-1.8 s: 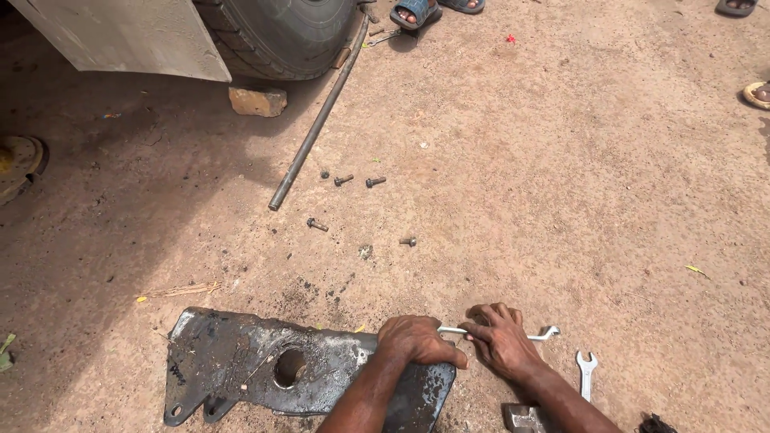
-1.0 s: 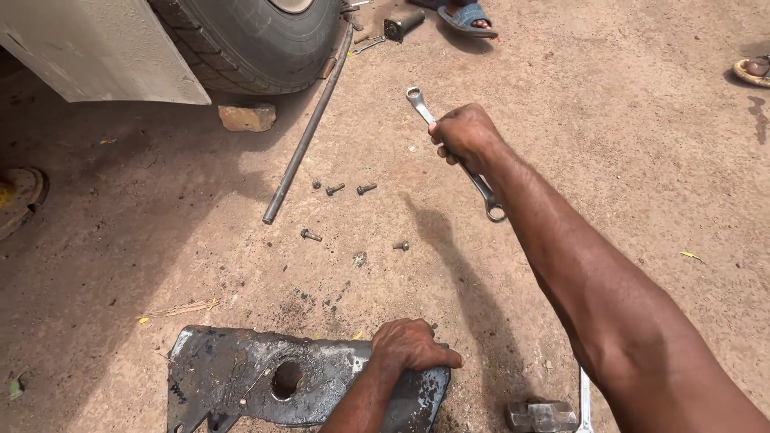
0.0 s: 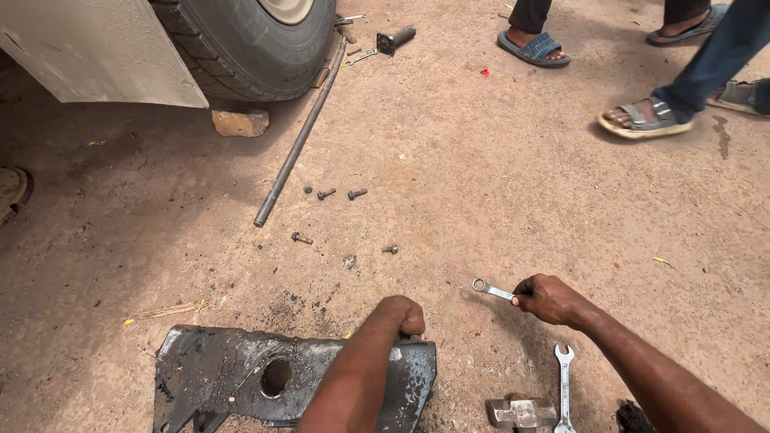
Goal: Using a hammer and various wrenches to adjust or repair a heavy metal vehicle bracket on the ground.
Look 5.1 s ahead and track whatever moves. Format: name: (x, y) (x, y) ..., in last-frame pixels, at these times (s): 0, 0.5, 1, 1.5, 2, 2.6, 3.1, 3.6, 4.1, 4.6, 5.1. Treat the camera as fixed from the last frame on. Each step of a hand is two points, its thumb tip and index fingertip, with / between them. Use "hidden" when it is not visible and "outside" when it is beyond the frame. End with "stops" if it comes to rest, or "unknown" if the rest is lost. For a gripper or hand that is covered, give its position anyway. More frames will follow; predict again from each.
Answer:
long silver double ring wrench: (541, 306) (532, 304) (463, 300) (447, 296) (468, 296) (473, 314) (472, 297) (477, 314) (465, 291) (477, 320) (459, 292)
heavy dark metal bracket: (297, 379) (297, 379) (300, 373) (303, 376) (305, 372) (305, 372) (308, 368) stops
left hand: (416, 326)/(410, 333) (415, 326)/(411, 330) (433, 336)/(413, 341) (437, 331)/(416, 335) (431, 326)/(411, 327) (433, 327)/(408, 343) (427, 327)/(408, 339) (437, 325)/(411, 341) (421, 325)/(406, 339) (437, 326)/(405, 340) (417, 324)/(404, 337)
right hand: (513, 302)/(517, 302) (501, 306)/(497, 309) (434, 313)/(444, 314) (425, 319)/(432, 310) (444, 310)/(442, 310) (441, 315)/(448, 321) (437, 315)/(453, 321) (447, 317)/(452, 322) (435, 314)/(451, 312) (444, 323)/(446, 326) (432, 315)/(444, 311)

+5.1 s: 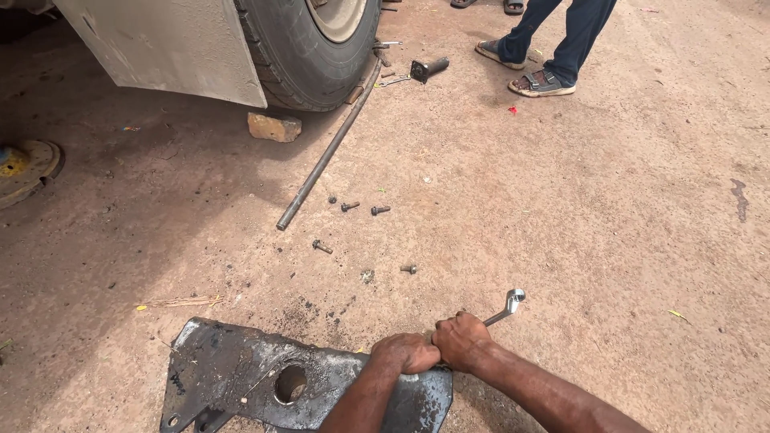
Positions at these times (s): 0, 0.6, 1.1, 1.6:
long silver double ring wrench: (475, 328) (495, 368) (484, 330) (503, 355)
right hand: (446, 349)/(458, 347) (459, 364)/(461, 367) (449, 350)/(459, 348) (452, 364)/(459, 366)

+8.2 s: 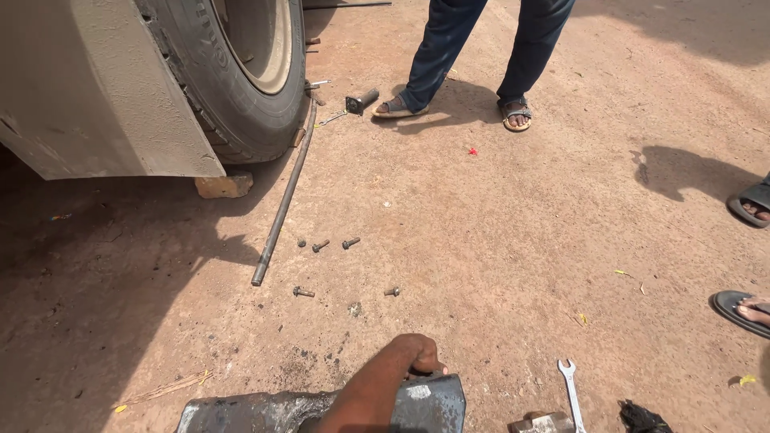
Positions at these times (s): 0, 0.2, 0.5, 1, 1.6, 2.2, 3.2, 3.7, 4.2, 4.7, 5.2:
long silver double ring wrench: hidden outside outside (604, 416) (501, 338) (516, 344) (502, 350) stops
wooden-handled hammer: (544, 425) (544, 425) (544, 425) (544, 425) (544, 425) (544, 425) outside (563, 362) (718, 349) (752, 300) (699, 264)
small rusty bolt: hidden (423, 351) (428, 340) (399, 319) stops
left hand: (445, 368)/(423, 376) (430, 336)/(421, 352) (426, 323)/(425, 333) (437, 363)/(433, 369) (464, 414)/(435, 369) (484, 413)/(448, 378) (495, 406)/(440, 358) (465, 421)/(442, 384) (469, 424)/(437, 362) (467, 414)/(439, 370) (469, 412)/(440, 371)
right hand: outside outside outside (553, 416)/(544, 408) (480, 359)/(466, 357) (480, 362)/(470, 359) outside (572, 405)/(577, 366) (672, 344)/(689, 311) (695, 316)/(715, 288) (663, 310)/(680, 290)

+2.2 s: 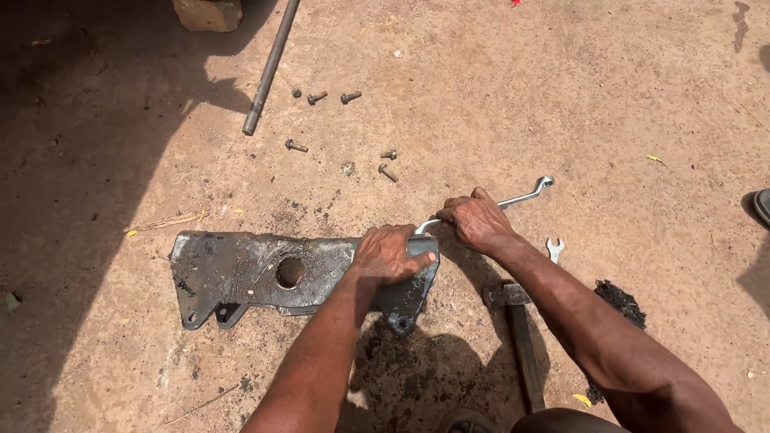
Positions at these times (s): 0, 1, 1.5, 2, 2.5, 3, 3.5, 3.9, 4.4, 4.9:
long silver double ring wrench: (486, 207) (468, 210) (465, 216) (467, 213) (467, 214) (467, 213) (459, 295) (460, 286) (455, 277) (480, 247)
wooden-handled hammer: (520, 334) (506, 330) (513, 219) (663, 190) (723, 121) (672, 76) (527, 228) (555, 330) (532, 365) (532, 365)
left hand: (434, 262)/(411, 230) (448, 258)/(407, 213) (420, 267)/(407, 236) (424, 271)/(406, 217) (422, 262)/(405, 223) (425, 261)/(408, 225) (419, 286)/(417, 261) (428, 273)/(416, 244) (426, 273)/(415, 243) (434, 275)/(404, 226)
right hand: (446, 220)/(438, 217) (507, 351)/(509, 352) (513, 262)/(532, 230) (612, 201)/(647, 164) (649, 168)/(694, 138) (621, 164)/(656, 145) (523, 254)/(540, 251) (548, 367)/(556, 365) (495, 337)/(518, 304) (497, 254)/(480, 241)

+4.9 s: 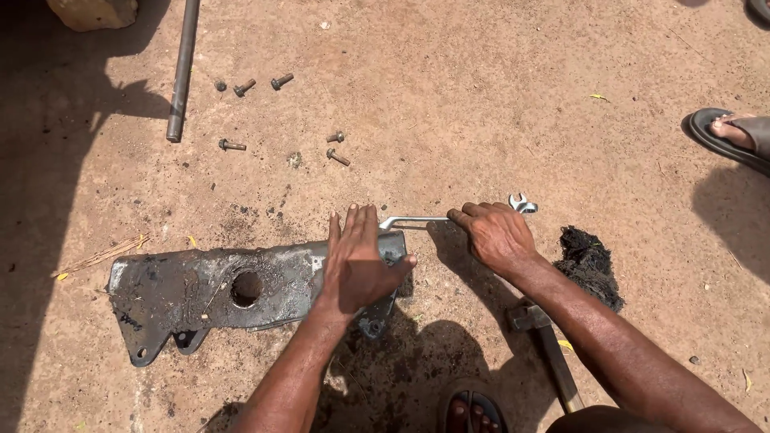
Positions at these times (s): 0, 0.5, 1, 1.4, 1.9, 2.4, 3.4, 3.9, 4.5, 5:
long silver double ring wrench: (455, 219) (436, 180) (422, 162) (426, 148) (423, 155) (431, 156) (447, 143) (446, 153) (444, 152) (459, 162)
wooden-handled hammer: (551, 355) (551, 355) (551, 355) (551, 355) (545, 344) (536, 299) outside outside outside outside
heavy dark metal bracket: (261, 286) (261, 286) (266, 280) (266, 272) (262, 284) (288, 277) stops
left hand: (413, 258)/(371, 210) (397, 276)/(367, 227) (408, 236)/(358, 192) (395, 219)/(375, 198) (401, 189)/(376, 191) (387, 191)/(383, 202) (405, 195)/(389, 183) (412, 211)/(385, 190) (413, 213)/(386, 188) (425, 224)/(398, 198)
right hand: (474, 224)/(455, 213) (453, 167)/(426, 173) (433, 155)/(422, 161) (490, 246)/(489, 216) (542, 375)/(555, 362) (531, 326)/(555, 299) (533, 114)/(569, 67) (522, 53)/(546, 17) (554, 64)/(574, 35) (550, 100)/(568, 85)

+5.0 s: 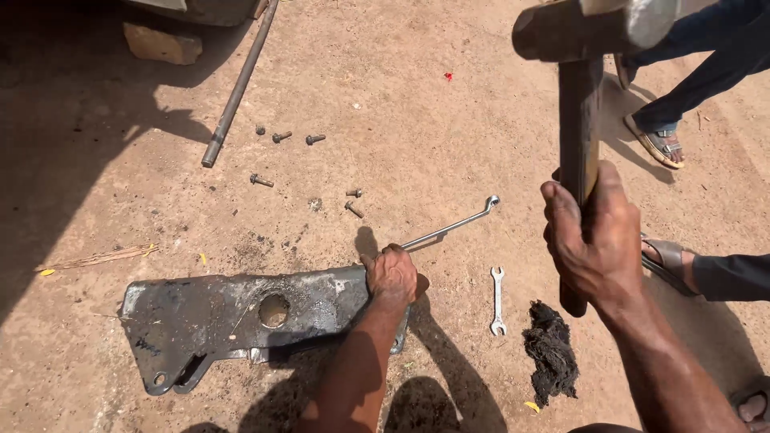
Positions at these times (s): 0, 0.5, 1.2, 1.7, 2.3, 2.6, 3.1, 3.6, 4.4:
long silver double ring wrench: (446, 229) (512, 236) (512, 236) (581, 193) (548, 211) (539, 249) (520, 368) (444, 404) (444, 404)
wooden-handled hammer: (580, 126) (488, 252) (484, 372) (489, 380) stops
black greasy rag: (550, 352) (550, 352) (550, 352) (550, 352) (550, 352) (550, 352) (550, 352) (564, 371) (478, 322)
left hand: (409, 280)/(386, 253) (410, 292)/(400, 289) (417, 278)/(411, 280) (421, 292)/(394, 277) (419, 251)/(389, 229) (392, 234)/(372, 219) (360, 238)/(363, 228) (318, 231)/(360, 214) (431, 283)/(458, 277)
right hand: (553, 186)/(562, 179) (482, 282)/(492, 281) (491, 383)/(492, 396) (542, 226)/(582, 203) (538, 223)/(541, 225) (524, 251)/(523, 250) (498, 356)/(485, 342) (526, 383)/(539, 360) (464, 319)/(465, 300)

